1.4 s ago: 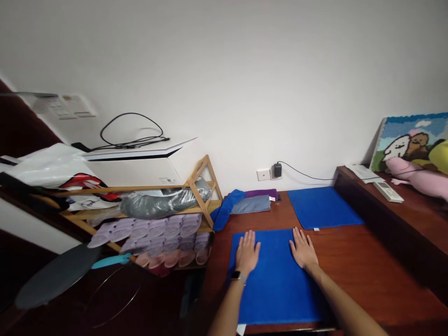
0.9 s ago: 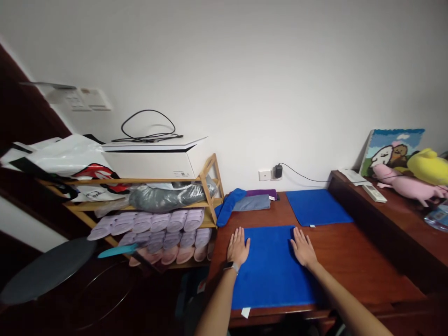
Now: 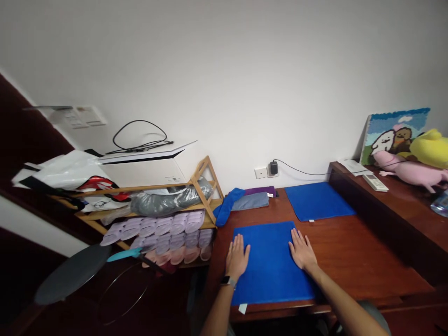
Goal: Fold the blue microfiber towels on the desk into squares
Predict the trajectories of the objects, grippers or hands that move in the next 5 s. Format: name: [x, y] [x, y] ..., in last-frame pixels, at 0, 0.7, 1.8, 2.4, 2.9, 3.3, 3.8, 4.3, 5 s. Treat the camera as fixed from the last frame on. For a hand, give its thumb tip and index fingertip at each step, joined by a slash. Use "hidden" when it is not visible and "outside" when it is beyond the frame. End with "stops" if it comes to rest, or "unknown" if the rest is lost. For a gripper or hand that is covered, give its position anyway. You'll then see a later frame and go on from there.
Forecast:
blue microfiber towel: [270, 261] [270, 261] [270, 261] [270, 261] [270, 261] [270, 261] [287, 290] [328, 256] [314, 196]
left hand: [252, 246]/[246, 234] [246, 246]/[243, 233] [241, 261]/[235, 248] [308, 279]/[303, 257] [236, 293]/[235, 272] [228, 317]/[238, 305] [220, 303]/[228, 292] [279, 212]/[279, 211] [300, 213]/[303, 214]
right hand: [290, 242]/[292, 230] [295, 254]/[295, 241] [300, 270]/[300, 253] [303, 277]/[299, 258] [303, 277]/[300, 258] [321, 310]/[302, 294] [363, 295]/[347, 282] [375, 204]/[368, 204] [352, 204]/[344, 204]

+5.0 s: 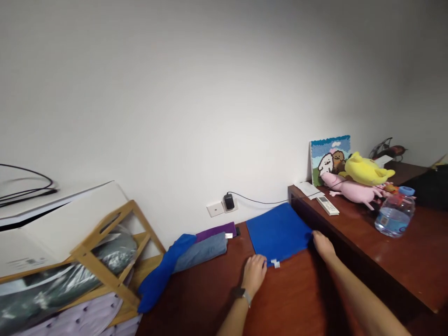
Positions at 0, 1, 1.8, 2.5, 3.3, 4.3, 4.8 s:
blue microfiber towel: [164, 270] [164, 270] [155, 265] outside outside outside hidden
left hand: [265, 263]/[268, 263] outside/[177, 326] outside outside outside outside outside
right hand: [317, 237]/[311, 236] [192, 319]/[189, 322] [140, 243]/[155, 243] outside [266, 275]/[274, 269] [403, 334]/[384, 302] outside/[430, 316]

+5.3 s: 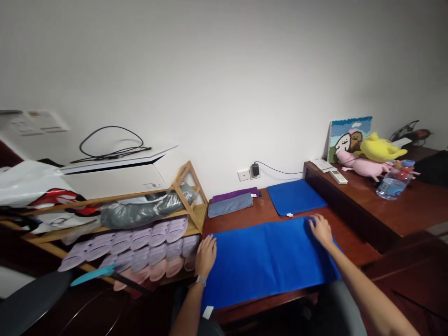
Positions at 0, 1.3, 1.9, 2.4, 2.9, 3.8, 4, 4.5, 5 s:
right hand: [311, 220]/[311, 217] [234, 241]/[234, 231] [311, 222]/[314, 214] [294, 222]/[296, 213] [278, 230]/[278, 221] [284, 223]/[282, 216] [245, 238]/[244, 227] [313, 223]/[316, 216] [305, 225]/[307, 217]

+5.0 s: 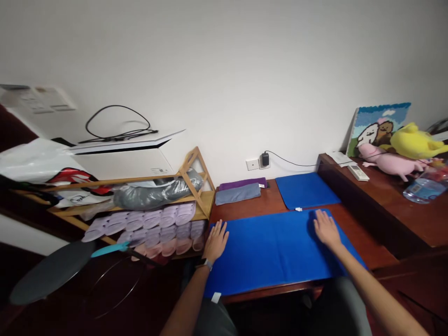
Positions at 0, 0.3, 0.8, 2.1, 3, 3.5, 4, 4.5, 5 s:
left hand: [228, 232]/[227, 222] [234, 258]/[235, 244] [230, 260]/[230, 246] [227, 233]/[226, 223] [241, 230]/[242, 223] [248, 233]/[248, 226] [250, 226]/[249, 216] [243, 225]/[243, 218] [227, 234]/[226, 223]
right hand: [314, 220]/[316, 212] [257, 255]/[257, 239] [330, 252]/[328, 235] [255, 227]/[255, 216] [237, 247]/[237, 240] [228, 271]/[228, 265] [277, 249]/[275, 245] [313, 238]/[313, 228] [301, 230]/[301, 224]

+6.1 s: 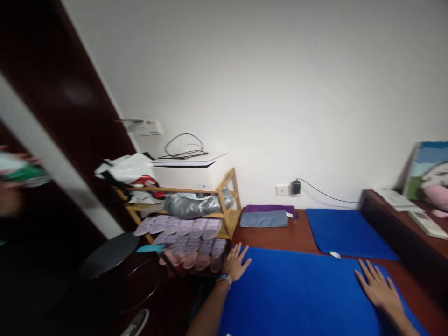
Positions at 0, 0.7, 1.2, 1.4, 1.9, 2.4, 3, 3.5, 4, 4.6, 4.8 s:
left hand: [249, 260]/[248, 247] [249, 256]/[247, 244] [248, 256]/[247, 244] [248, 256]/[247, 244] [248, 256]/[247, 244] [247, 255]/[247, 243] [248, 255]/[246, 243] [249, 285]/[251, 268] [247, 293]/[247, 273] [244, 292]/[245, 274] [235, 294]/[236, 275]
right hand: [360, 275]/[361, 262] [286, 263]/[286, 250] [355, 269]/[359, 259] [375, 272]/[380, 262] [336, 263]/[336, 253] [298, 262]/[299, 249] [374, 273]/[377, 263] [280, 288]/[280, 268] [307, 295]/[309, 277] [416, 334]/[409, 310] [416, 332]/[411, 310]

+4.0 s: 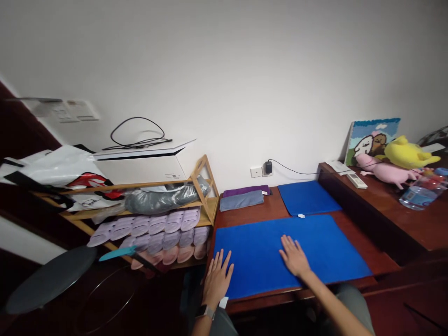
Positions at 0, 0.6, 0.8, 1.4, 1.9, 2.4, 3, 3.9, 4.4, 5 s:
blue microfiber towel: [287, 254] [287, 254] [287, 254] [287, 254] [287, 254] [287, 254] [287, 254] [287, 254] [276, 253] [279, 252]
left hand: [231, 265]/[230, 250] [229, 265]/[228, 251] [221, 270]/[220, 255] [228, 238]/[226, 228] [228, 238]/[225, 229] [227, 238]/[225, 229] [233, 261]/[231, 257] [254, 278]/[255, 274] unknown
right hand: [281, 250]/[281, 237] [347, 251]/[344, 239] [347, 250]/[345, 239] [271, 231]/[271, 221] [329, 225]/[329, 217] [331, 215]/[330, 215] [332, 216]/[331, 216] [330, 214]/[328, 214] [329, 212]/[326, 213] [317, 206]/[316, 207]

